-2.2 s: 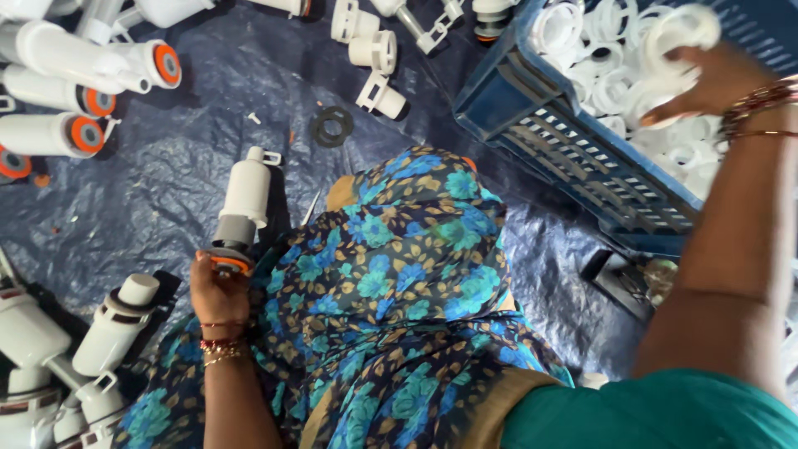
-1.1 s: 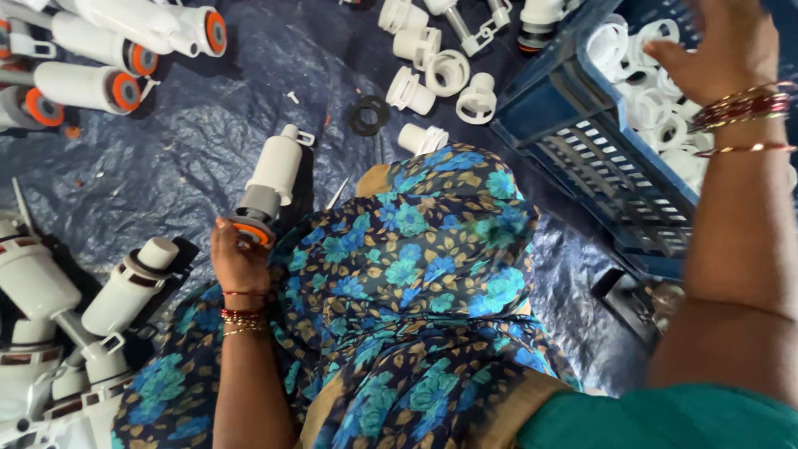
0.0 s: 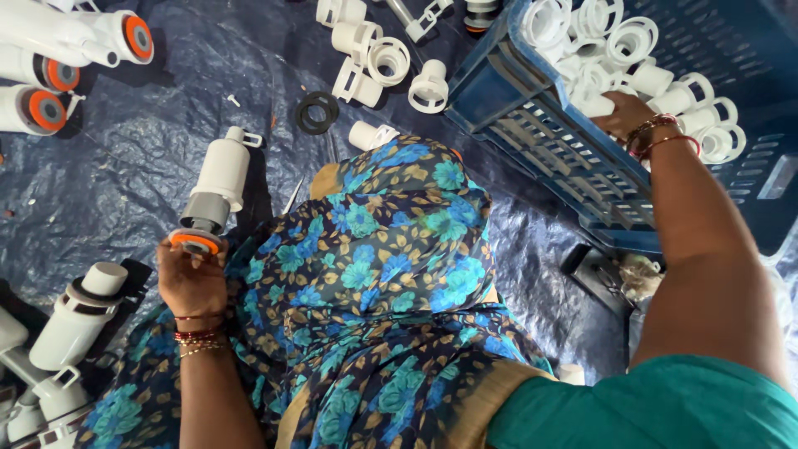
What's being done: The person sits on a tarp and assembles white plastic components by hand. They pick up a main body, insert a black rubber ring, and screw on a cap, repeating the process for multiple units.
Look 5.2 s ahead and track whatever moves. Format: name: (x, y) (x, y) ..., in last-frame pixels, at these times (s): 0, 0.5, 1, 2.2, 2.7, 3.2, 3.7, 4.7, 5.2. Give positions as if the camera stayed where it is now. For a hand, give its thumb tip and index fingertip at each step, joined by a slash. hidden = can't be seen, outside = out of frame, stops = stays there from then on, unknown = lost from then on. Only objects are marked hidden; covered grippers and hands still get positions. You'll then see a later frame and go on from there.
white valve body with orange seal: (218, 186) (213, 188) (203, 204) (127, 237) (144, 232) (144, 233) (140, 227) (152, 211) (154, 217)
white slotted threaded cap: hidden hidden (380, 94) (176, 253) (198, 257) (203, 260) (194, 250) (201, 246) (213, 264)
large bunch of white plastic caps: (596, 87) outside (367, 78) (320, 74) stops
left hand: (168, 248)/(180, 235) (176, 245)/(183, 236) (176, 253)/(180, 242) (170, 262)/(153, 246) (166, 261)/(171, 241) (186, 262)/(178, 242) (171, 261)/(170, 239) (174, 254)/(174, 235) (198, 252)/(180, 243)
right hand: (586, 124)/(596, 99) (564, 58)/outside (380, 123)/(375, 76) (197, 271)/(168, 239) (201, 242)/(190, 229) (198, 246)/(189, 231) (190, 236)/(184, 221) (202, 227)/(196, 211) (194, 257)/(188, 232)

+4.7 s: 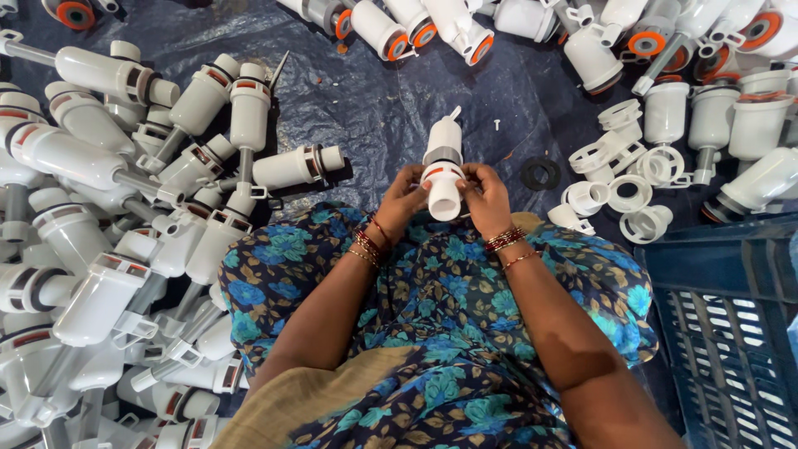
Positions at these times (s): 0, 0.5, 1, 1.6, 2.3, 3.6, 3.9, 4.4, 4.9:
white valve body with orange seal: (443, 146) (440, 150) (438, 148) (430, 155) (448, 194) (436, 208) (441, 209) (436, 206) (452, 210)
white slotted threaded cap: (443, 191) (437, 208) (433, 189) (429, 203) (392, 182) (392, 188) (396, 189) (395, 187) (417, 181)
left hand: (429, 182)/(432, 170) (438, 193)/(432, 178) (449, 218)/(425, 163) (440, 242)/(429, 176) (347, 165)/(400, 152) (399, 175)/(404, 168) (405, 180)/(412, 167) (400, 172)/(399, 163) (434, 185)/(421, 158)
right hand: (457, 181)/(463, 169) (435, 194)/(446, 176) (448, 185)/(452, 172) (439, 199)/(442, 182) (437, 211)/(454, 169) (421, 225)/(429, 177) (425, 226)/(432, 176) (422, 230)/(431, 176) (430, 237)/(439, 177)

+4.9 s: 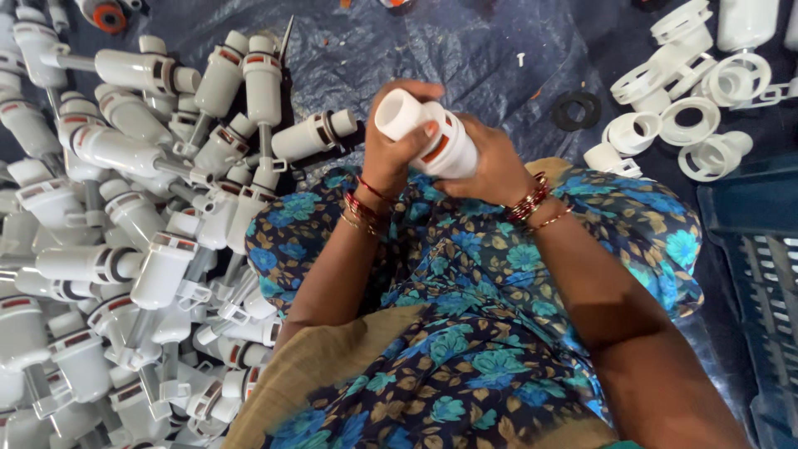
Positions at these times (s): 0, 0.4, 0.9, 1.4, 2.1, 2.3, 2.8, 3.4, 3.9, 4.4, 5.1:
white valve body with orange seal: (456, 155) (458, 158) (456, 145) (458, 177) (459, 149) (470, 126) (462, 135) (450, 145) (459, 163) (445, 139) (439, 138)
white slotted threaded cap: (415, 126) (418, 127) (413, 117) (431, 141) (434, 114) (430, 111) (422, 121) (408, 128) (421, 140) (450, 122) (441, 123)
black rubber ring: (575, 111) (575, 111) (575, 111) (575, 111) (575, 111) (575, 111) (575, 111) (575, 111) (575, 111) (544, 105) (480, 92)
left hand: (430, 128)/(415, 98) (436, 133)/(423, 98) (447, 129)/(427, 91) (459, 162)/(457, 112) (461, 123)/(454, 89) (455, 110)/(428, 88) (449, 116)/(424, 94) (422, 113)/(405, 100) (453, 151)/(436, 122) (471, 135)/(450, 104) (447, 143)/(442, 98)
right hand: (437, 186)/(442, 119) (439, 193)/(438, 123) (426, 186)/(432, 112) (440, 207)/(437, 124) (435, 179)/(442, 103) (433, 148)/(462, 86) (426, 158)/(449, 99) (425, 164)/(449, 109) (435, 200)/(437, 128) (562, 123)/(580, 113) (514, 84)/(507, 61)

